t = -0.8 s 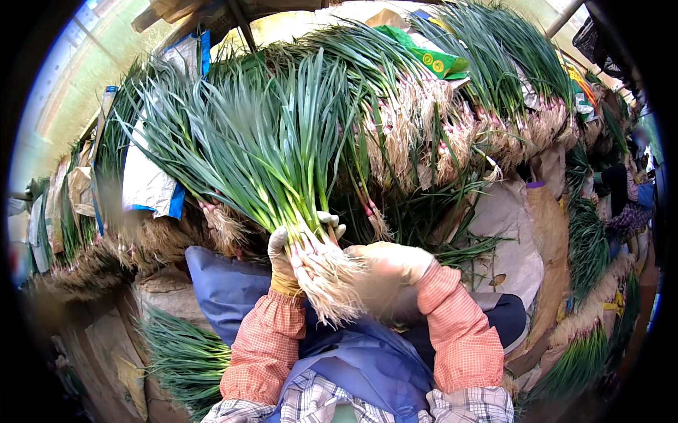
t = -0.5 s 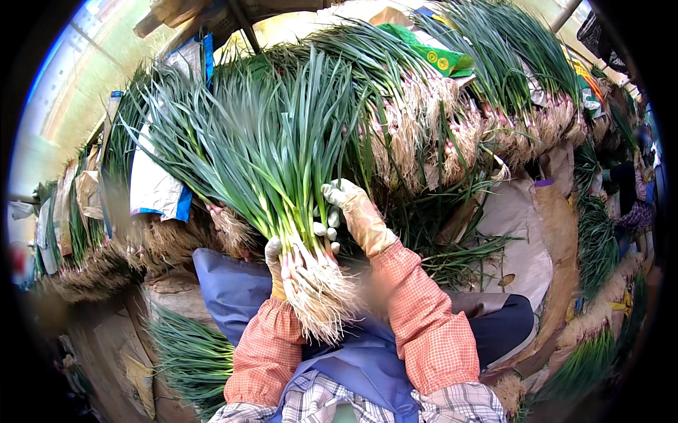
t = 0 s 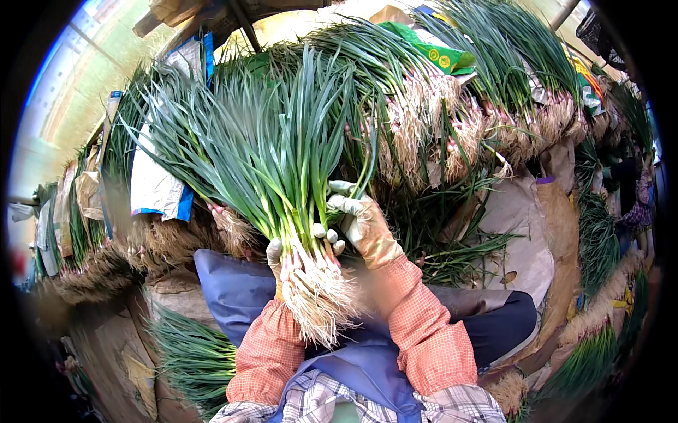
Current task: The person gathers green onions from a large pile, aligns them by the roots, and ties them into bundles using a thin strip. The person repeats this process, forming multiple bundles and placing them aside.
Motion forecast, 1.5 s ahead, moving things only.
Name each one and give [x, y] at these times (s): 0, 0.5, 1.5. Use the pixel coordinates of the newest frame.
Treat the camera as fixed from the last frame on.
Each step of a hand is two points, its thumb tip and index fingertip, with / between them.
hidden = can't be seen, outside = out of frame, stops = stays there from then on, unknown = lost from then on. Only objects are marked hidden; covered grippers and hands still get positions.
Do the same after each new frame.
bunch of green onions: [288, 196] [292, 201] [303, 202]
thin green onion leaf: [370, 164] [442, 159] [367, 195]
left hand: [277, 240]/[312, 221] [281, 248]/[323, 228] [295, 243]/[335, 226]
right hand: [338, 199]/[334, 186] [413, 165]/[404, 158] [345, 225]/[347, 221]

